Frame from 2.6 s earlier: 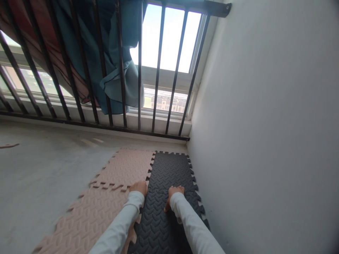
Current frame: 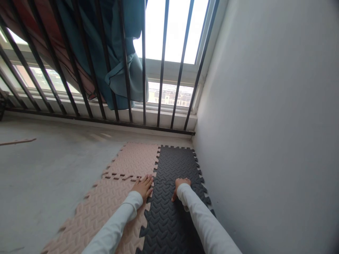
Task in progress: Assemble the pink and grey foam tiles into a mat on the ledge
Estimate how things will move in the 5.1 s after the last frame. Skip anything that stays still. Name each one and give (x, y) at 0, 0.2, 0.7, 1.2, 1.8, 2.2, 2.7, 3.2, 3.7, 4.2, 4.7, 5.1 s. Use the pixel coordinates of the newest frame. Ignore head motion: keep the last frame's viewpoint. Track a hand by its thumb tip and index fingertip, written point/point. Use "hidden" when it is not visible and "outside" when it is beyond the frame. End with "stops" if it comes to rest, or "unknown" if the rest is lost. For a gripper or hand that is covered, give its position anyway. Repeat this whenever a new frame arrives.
pink foam tile: (102, 213) (101, 214) (102, 214) (103, 212) (102, 216) (106, 215) (99, 218) (103, 220) (109, 217) (110, 219) (106, 221) (117, 204)
left hand: (151, 189)/(154, 179) (147, 191)/(147, 179) (143, 179)/(144, 178) (144, 179)/(144, 178) (140, 178)/(140, 181) (135, 178)/(135, 178) (135, 182)/(135, 179) (129, 183)/(128, 175) (118, 174)/(117, 174) (117, 178)/(117, 178) (119, 183)/(116, 176) (122, 187)/(115, 178)

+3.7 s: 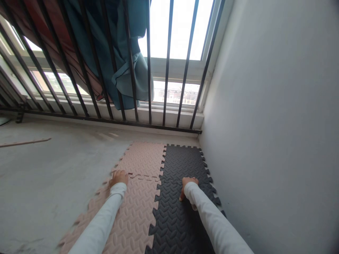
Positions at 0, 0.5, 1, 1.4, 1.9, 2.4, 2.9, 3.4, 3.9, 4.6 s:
pink foam tile: (120, 213) (121, 215) (117, 217) (128, 201) stops
left hand: (127, 172)/(126, 172) (127, 175)/(126, 176) (128, 181)/(126, 174) (131, 185)/(124, 176) (136, 196)/(124, 181) stops
right hand: (182, 204)/(184, 180) (182, 204)/(185, 181) (182, 203)/(184, 180) (182, 204)/(184, 180) (171, 176)/(175, 167) (159, 164)/(162, 160) (165, 154)/(164, 152) (163, 155)/(164, 154) (160, 153)/(164, 149) (161, 149)/(165, 146)

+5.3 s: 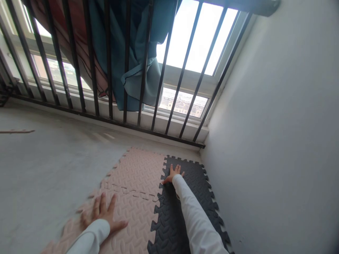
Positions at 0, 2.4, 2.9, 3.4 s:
grey foam tile: (188, 228) (188, 228) (188, 228) (183, 233)
right hand: (161, 183)/(172, 165) outside unknown

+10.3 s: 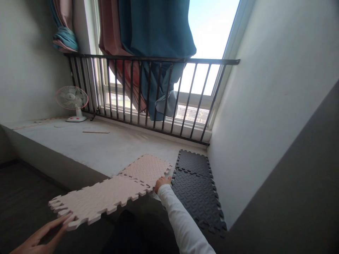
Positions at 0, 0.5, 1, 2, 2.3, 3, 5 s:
pink foam tile: hidden hidden (108, 155) (135, 180) (134, 179) stops
pink foam tile: (147, 169) (140, 179) (139, 182) hidden hidden hidden hidden
grey foam tile: (196, 198) (196, 198) (196, 197) (193, 196) (192, 196) (191, 196) (191, 192)
right hand: (155, 189)/(156, 185) (158, 196)/(159, 191) (171, 195)/(171, 190) (201, 208)/(201, 199) (201, 208)/(201, 197) (201, 206)/(201, 198) (184, 170)/(186, 170)

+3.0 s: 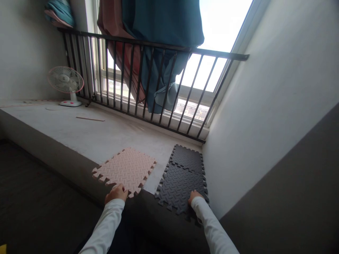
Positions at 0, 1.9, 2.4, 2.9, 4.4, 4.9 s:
grey foam tile: (188, 158) (187, 156) (191, 143) (158, 140) (122, 167) (123, 168)
right hand: (191, 200)/(192, 192) (178, 165)/(180, 165) (193, 142)/(196, 146) (160, 139)/(165, 141) (188, 207)/(191, 194) (188, 208)/(191, 194)

